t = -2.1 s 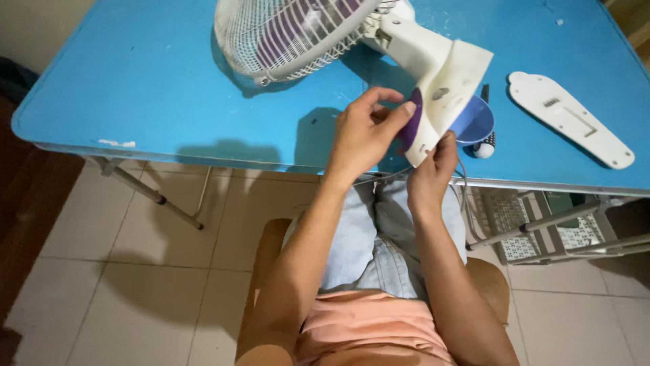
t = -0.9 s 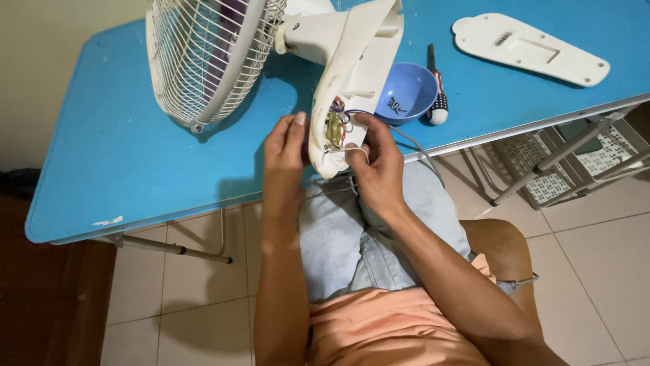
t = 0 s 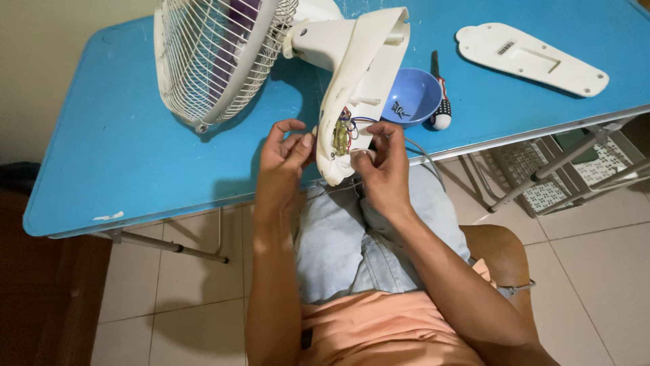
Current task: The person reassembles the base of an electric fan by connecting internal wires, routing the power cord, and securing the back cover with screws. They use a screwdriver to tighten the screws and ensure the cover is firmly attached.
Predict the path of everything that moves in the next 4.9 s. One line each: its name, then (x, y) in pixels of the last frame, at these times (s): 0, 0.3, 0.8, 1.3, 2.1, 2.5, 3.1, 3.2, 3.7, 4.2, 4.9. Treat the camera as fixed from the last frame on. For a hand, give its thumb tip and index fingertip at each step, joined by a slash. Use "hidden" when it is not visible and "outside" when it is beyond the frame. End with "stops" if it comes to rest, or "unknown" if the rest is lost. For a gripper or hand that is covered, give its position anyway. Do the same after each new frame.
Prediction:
white and purple electric fan: (303, 51) (304, 46) (303, 49) (304, 51) (300, 57) (301, 60) (302, 58) (301, 58) (300, 59) (299, 58) (304, 72)
thin whitish fan cord: (363, 151) (363, 151) (360, 155) (360, 177) (351, 186) (362, 163) (362, 171) (361, 171) (361, 173) hidden hidden
left hand: (309, 134)/(305, 123) (304, 131)/(325, 135) (304, 136)/(319, 137) (310, 126)/(325, 133) (317, 126)/(324, 135) (315, 142)/(312, 126) (310, 142)/(308, 129) (312, 144)/(306, 128) (308, 142)/(311, 135) (323, 151)/(329, 143) (342, 147)/(351, 140)
right hand: (357, 156)/(370, 130) (351, 153)/(368, 129) (371, 139)/(368, 124) (365, 151)/(375, 133) (368, 151)/(383, 137) (372, 151)/(386, 133) (369, 152)/(382, 135) (369, 150)/(382, 135) (367, 151)/(380, 136) (380, 145)/(393, 132) (395, 133)/(400, 130)

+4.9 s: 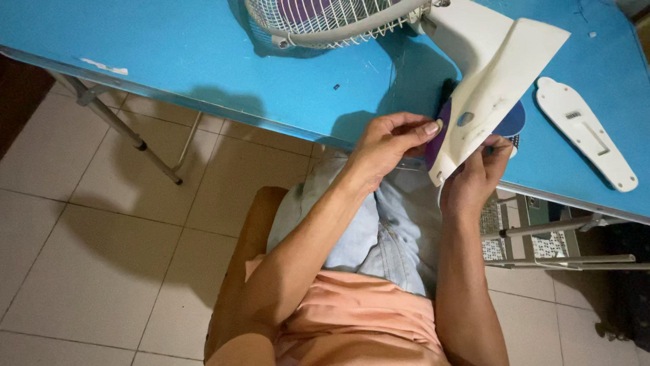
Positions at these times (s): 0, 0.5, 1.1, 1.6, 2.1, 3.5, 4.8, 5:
white and purple electric fan: (432, 25) (432, 27) (432, 20) (434, 16) (447, 18) (437, 44) (432, 30) (430, 26)
left hand: (430, 127)/(435, 124) (432, 135)/(436, 121) (428, 114)/(431, 121) (432, 119)/(432, 120) (449, 129)/(449, 122) (466, 106)/(456, 105) (456, 88)/(451, 115) (467, 84)/(451, 119)
right hand: (478, 138)/(486, 139) (476, 137)/(484, 138) (464, 139)/(480, 136) (469, 139)/(486, 133) (471, 136)/(491, 121) (493, 156)/(482, 160) (490, 138)/(478, 136) (485, 135)/(474, 134)

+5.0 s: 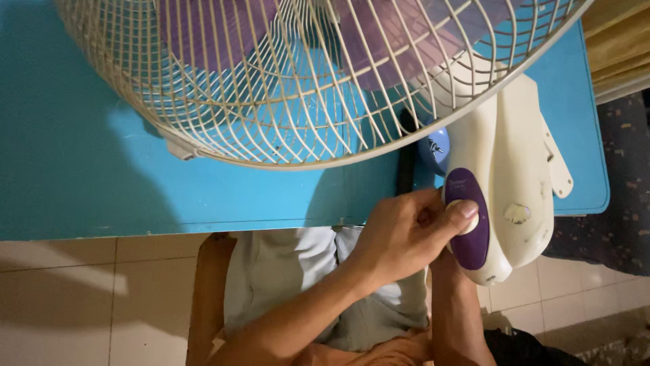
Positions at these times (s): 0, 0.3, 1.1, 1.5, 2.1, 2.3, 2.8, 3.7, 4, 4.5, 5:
white and purple electric fan: (391, 86) (392, 88) (430, 92) (480, 108) (467, 97) (471, 98) (492, 101) (507, 103) (511, 102) (501, 97) (495, 86)
thin whitish fan cord: hidden hidden hidden (428, 225) (412, 233) (401, 232) (400, 233) (396, 232) (399, 232) (380, 236) (410, 214)
left hand: (468, 213)/(443, 227) (472, 213)/(441, 232) (500, 255)/(468, 182) (482, 215)/(476, 167) (447, 190)/(449, 162) (448, 193)/(454, 161) (457, 198)/(464, 170) (470, 196)/(482, 186) (460, 198)/(474, 192) (441, 192)/(450, 196) (424, 183)/(429, 196)
right hand: (467, 208)/(452, 200) (459, 204)/(447, 197) (454, 237)/(462, 202) (436, 232)/(435, 216) (422, 249)/(408, 227) (415, 252)/(400, 231) (413, 257)/(398, 234) (407, 253)/(393, 231) (409, 253)/(394, 230) (393, 263)/(376, 244) (423, 221)/(414, 209)

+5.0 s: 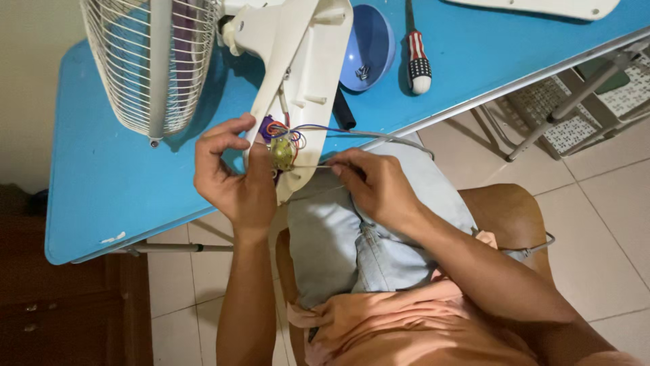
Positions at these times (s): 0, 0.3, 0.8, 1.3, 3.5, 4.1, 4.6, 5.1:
white and purple electric fan: (232, 51) (228, 50) (227, 52) (222, 50) hidden (187, 45) (175, 52) (154, 54)
thin whitish fan cord: (325, 167) (302, 199) (300, 194) (321, 139) (312, 98) (347, 51) (348, 63) (325, 87)
right hand: (338, 169)/(333, 162) (316, 208)/(311, 203) (316, 209)/(308, 199) (335, 138)/(332, 130) (327, 112)/(322, 128) (376, 45)/(367, 65) (365, 56)/(372, 77) (342, 79)/(348, 98)

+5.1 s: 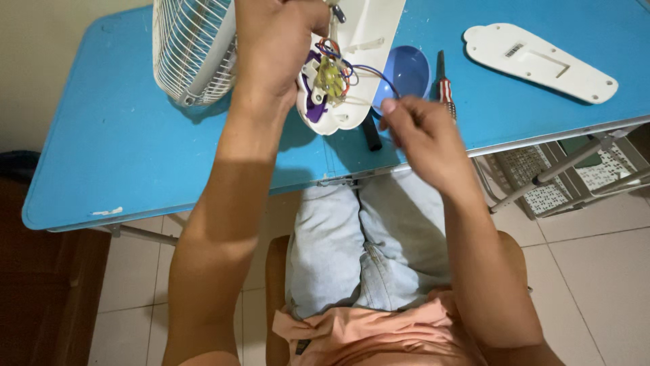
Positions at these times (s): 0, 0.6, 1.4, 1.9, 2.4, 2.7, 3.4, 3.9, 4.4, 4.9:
white and purple electric fan: (232, 41) (294, 41) (318, 47) (325, 48) (323, 48) (323, 50) (324, 48) (292, 60) (290, 58) (297, 49)
thin whitish fan cord: (368, 105) (401, 192) (407, 184) (407, 184) (407, 184) (407, 184) (407, 184) (393, 167) (374, 145) (357, 188)
left hand: (327, 24)/(311, 18) (320, 109)/(325, 90) (398, 106)/(385, 70) (404, 106)/(395, 73) (398, 99)/(399, 84) (391, 94)/(397, 100) (392, 99)/(397, 105) (388, 113)/(352, 65) (344, 114)/(333, 90) (326, 120)/(313, 107)
right hand: (386, 101)/(384, 119) (394, 128)/(381, 104) (447, 80)/(423, 78) (449, 85)/(427, 82) (436, 99)/(425, 97) (429, 108)/(419, 105) (428, 110)/(418, 107) (385, 146)/(382, 126) (399, 141)/(392, 158) (384, 176)/(375, 169)

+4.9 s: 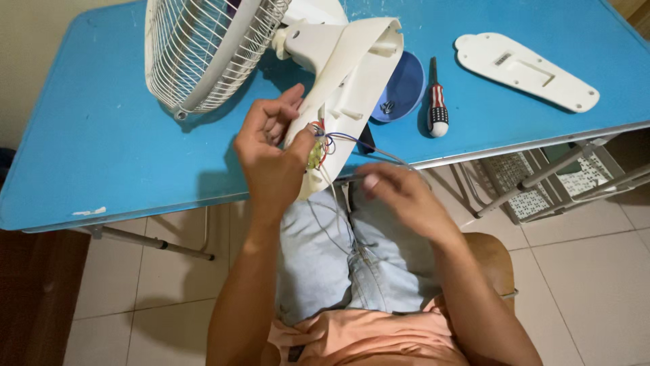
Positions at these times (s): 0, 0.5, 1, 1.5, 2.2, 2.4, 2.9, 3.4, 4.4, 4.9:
white and purple electric fan: (279, 53) (287, 48) (282, 13) (287, 9) (286, 17) (287, 15) (289, 12) (283, 18) stops
white plastic base cover: (525, 71) (525, 71) (525, 71) (538, 64) (522, 72) (550, 67) (393, 108) (396, 98) (390, 275) (381, 281)
left hand: (309, 127)/(295, 113) (289, 138)/(270, 126) (252, 127)/(233, 113) (250, 107)/(236, 96) (250, 114)/(242, 106) (251, 116)/(251, 101) (254, 113)/(256, 100) (256, 115)/(258, 104) (273, 124)/(263, 108) (313, 173)/(250, 161)
right hand: (368, 183)/(359, 175) (484, 99)/(497, 78) (518, 100)/(542, 77) (519, 105)/(543, 80) (522, 110)/(563, 79) (564, 83)/(577, 78) (395, 157)/(388, 131) (412, 148)/(402, 131) (420, 236)/(406, 228) (383, 196)/(379, 178)

